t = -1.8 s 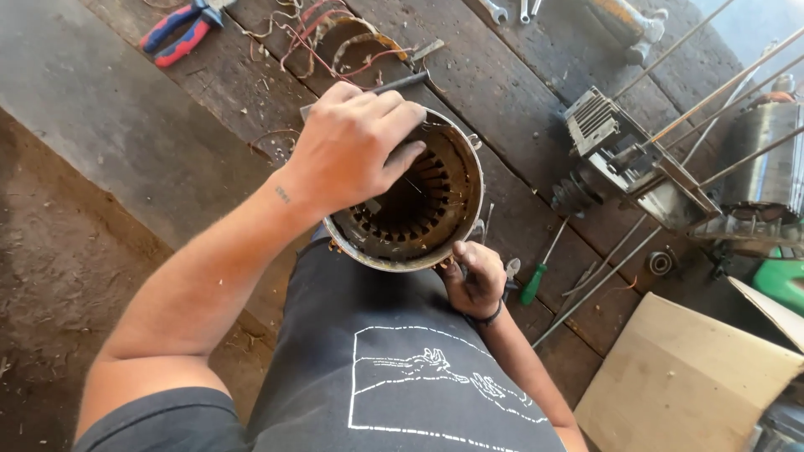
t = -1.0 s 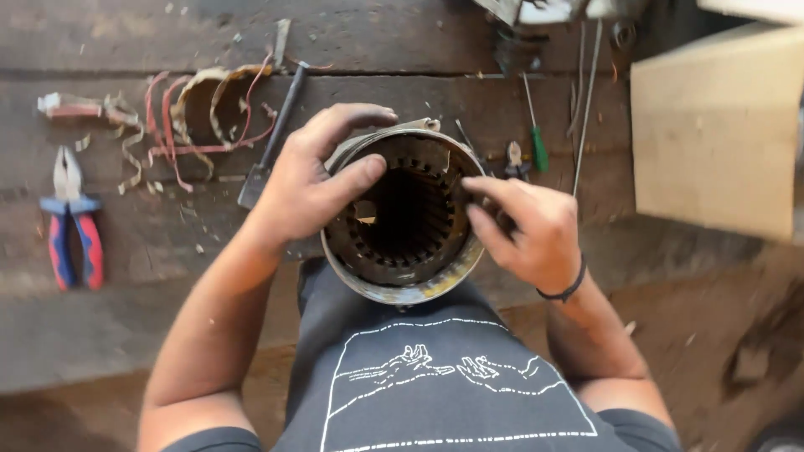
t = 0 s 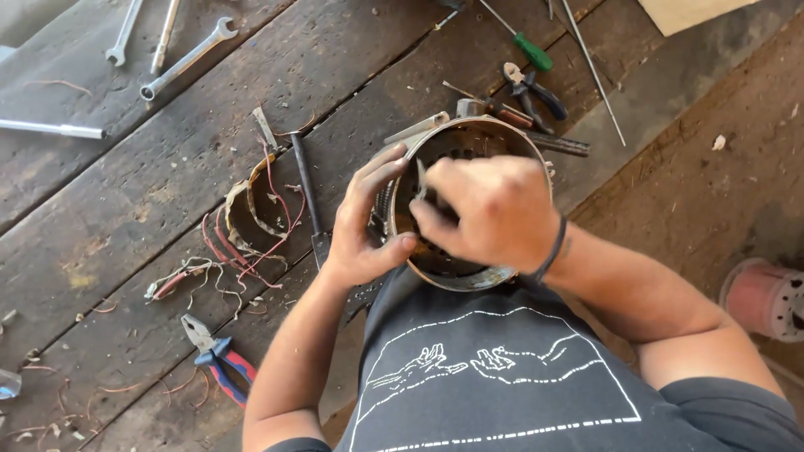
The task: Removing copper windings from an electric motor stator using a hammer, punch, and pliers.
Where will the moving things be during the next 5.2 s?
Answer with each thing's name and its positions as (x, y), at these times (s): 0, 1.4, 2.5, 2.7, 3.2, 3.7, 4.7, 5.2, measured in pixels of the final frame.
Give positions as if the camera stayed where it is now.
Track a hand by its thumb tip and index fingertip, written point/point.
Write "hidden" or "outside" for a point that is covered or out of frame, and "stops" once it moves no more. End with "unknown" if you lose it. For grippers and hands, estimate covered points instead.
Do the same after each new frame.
small curved metal shard: (421, 177) hidden hidden (452, 152) (427, 181) (429, 182) stops
right hand: (418, 200)/(437, 185) (428, 197)/(435, 199) (414, 197)/(448, 209) (464, 136)/(470, 147) (443, 174)/(450, 176) (421, 199)/(420, 195) (438, 151)/(468, 161) (433, 184)/(475, 183)

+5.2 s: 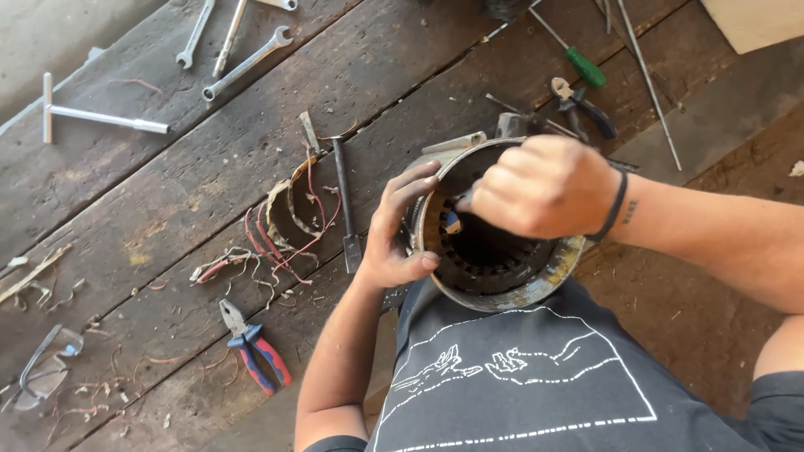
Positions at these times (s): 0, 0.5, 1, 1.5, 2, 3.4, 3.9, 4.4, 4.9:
small curved metal shard: (462, 201) (471, 172) hidden hidden hidden (485, 178) (481, 177) (472, 193) (463, 209)
right hand: (461, 200)/(504, 201) (475, 180)/(506, 180) (469, 193)/(493, 209) (474, 196)/(495, 209) (473, 197)/(489, 210) (487, 197)/(501, 200) (483, 193)/(505, 204) (488, 199)/(498, 208) (481, 224)/(496, 222)

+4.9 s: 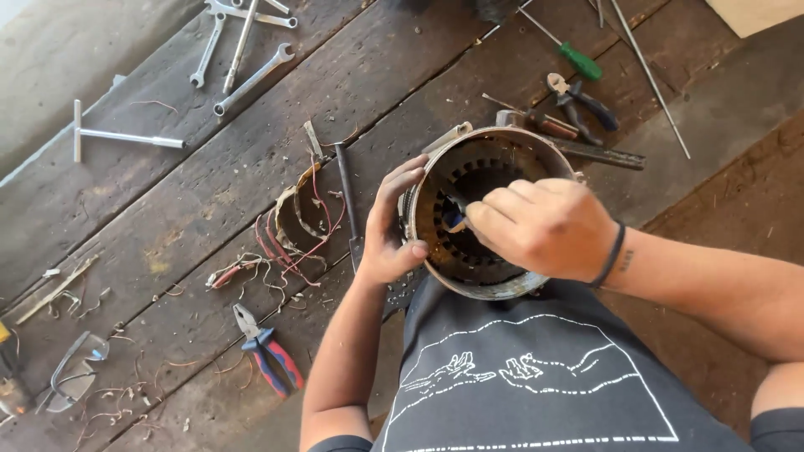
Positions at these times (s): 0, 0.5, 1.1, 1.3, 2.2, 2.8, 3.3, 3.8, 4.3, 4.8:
small curved metal shard: (455, 198) (481, 163) (475, 169) (495, 157) (557, 119) (454, 87) stops
steel hammer with dark handle: (525, 127) (525, 127) (525, 127) (525, 127) (525, 127) (591, 138) (604, 174) (784, 190) outside (374, 426)
left hand: (429, 259)/(421, 171) (431, 260)/(422, 172) (426, 263)/(418, 173) (427, 262)/(418, 174) (441, 236)/(427, 172) (461, 246)/(410, 208) (481, 258)/(419, 238) (485, 303)/(413, 229) (496, 314)/(406, 226) (486, 312)/(407, 231)
right hand: (473, 212)/(489, 210) (487, 167)/(498, 167) (488, 179)/(507, 172) (481, 165)/(502, 158) (580, 109)/(587, 110) (554, 146)/(544, 115) (562, 161)/(560, 137) (704, 102)/(715, 26) (601, 208)/(560, 157) (600, 217)/(558, 162)

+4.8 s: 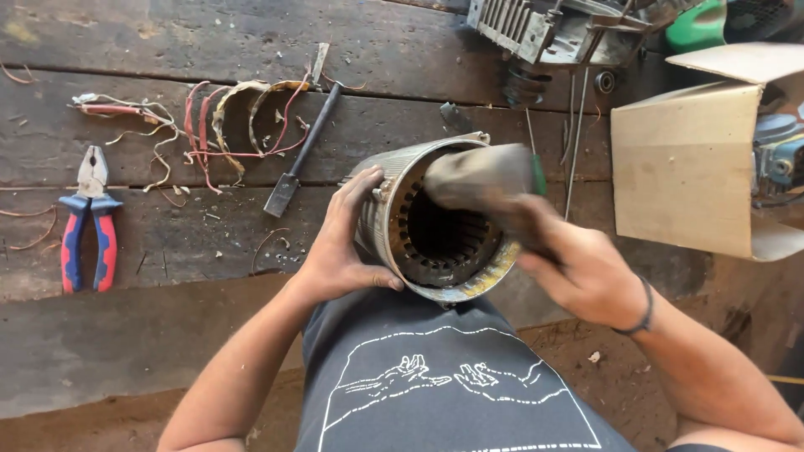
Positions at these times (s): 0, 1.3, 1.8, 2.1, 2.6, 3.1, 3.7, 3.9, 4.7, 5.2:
steel hammer with dark handle: (487, 183) (519, 194) (508, 228) (530, 245) (502, 253) (502, 270) (499, 292) (528, 308) (520, 329) (512, 313)
left hand: (400, 289)/(377, 175) (401, 281)/(376, 176) (399, 279)/(376, 178) (399, 278)/(375, 178) (398, 276)/(373, 179) (398, 279)/(373, 182) (439, 312)/(373, 222) (465, 324)/(379, 243) (487, 305)/(385, 256) (483, 304)/(385, 257)
right hand: (530, 263)/(533, 200) (525, 263)/(512, 201) (512, 279)/(495, 226) (520, 290)/(502, 235) (506, 283)/(483, 239) (517, 293)/(486, 251) (528, 259)/(480, 230) (548, 246)/(503, 225) (550, 229)/(496, 224) (570, 212)/(513, 216)

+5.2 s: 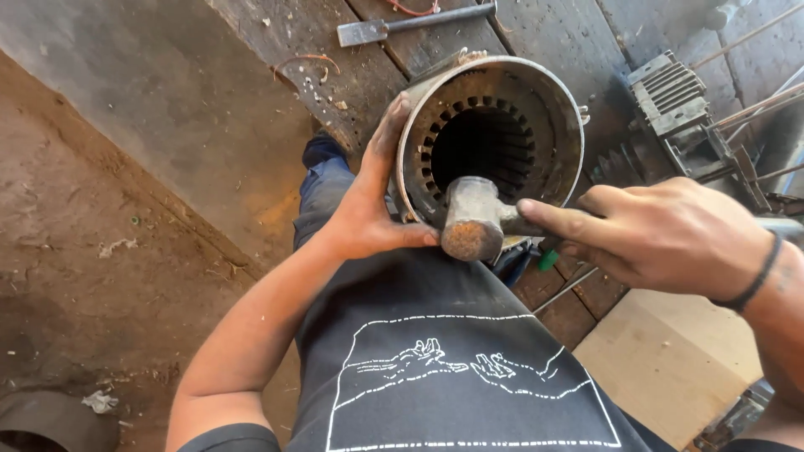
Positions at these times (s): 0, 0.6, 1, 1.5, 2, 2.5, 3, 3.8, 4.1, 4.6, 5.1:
steel hammer with dark handle: (475, 220) (490, 214) (562, 229) (455, 244) (508, 258) (552, 237) (544, 197) (542, 204) (524, 211) (496, 231) (510, 165)
left hand: (436, 239)/(401, 108) (442, 240)/(408, 108) (466, 100)/(505, 29) (628, 94)/(615, 146) (635, 74)/(624, 125) (631, 71)/(620, 125) (629, 77)/(616, 128) stops
right hand: (580, 252)/(532, 204) (572, 260)/(541, 206) (563, 309)/(591, 249) (403, 282)/(459, 279) (434, 277)/(483, 286) (481, 254)/(517, 260) (477, 235)/(539, 234) (472, 254)/(536, 247) (451, 263)/(515, 255) (426, 281)/(475, 279) (443, 245)/(500, 220)

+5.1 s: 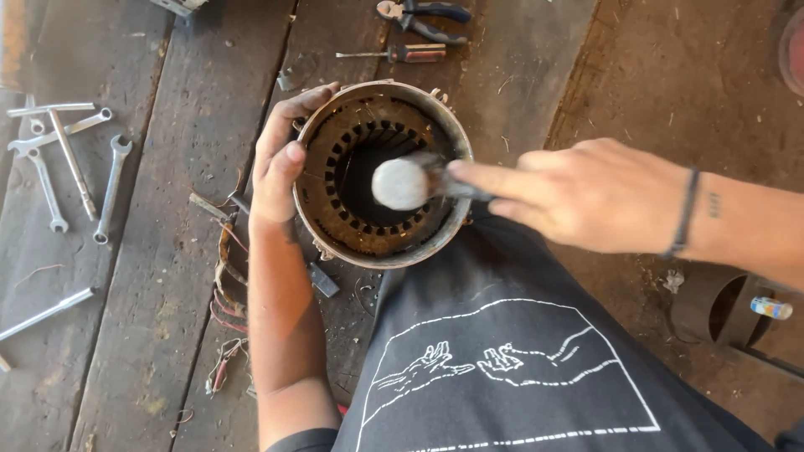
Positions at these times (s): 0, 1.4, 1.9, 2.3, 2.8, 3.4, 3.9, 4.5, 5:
steel hammer with dark handle: (408, 182) (461, 163) (453, 110) (434, 81) (425, 49) (428, 61) (405, 18) (388, 5) (383, 38)
left hand: (295, 147)/(322, 96) (303, 151)/(296, 123) (383, 196)/(339, 211) (382, 212)/(349, 218) (383, 221)/(354, 221) (380, 219)/(352, 220) (376, 215)/(338, 212) (374, 187)/(290, 169) (324, 137)/(294, 141)
right hand: (509, 213)/(460, 166) (521, 83)/(460, 108) (406, 11)/(407, 81) outside/(375, 72) outside/(376, 48) outside/(382, 44) outside (440, 40)/(413, 10) (435, 77)/(407, 47)

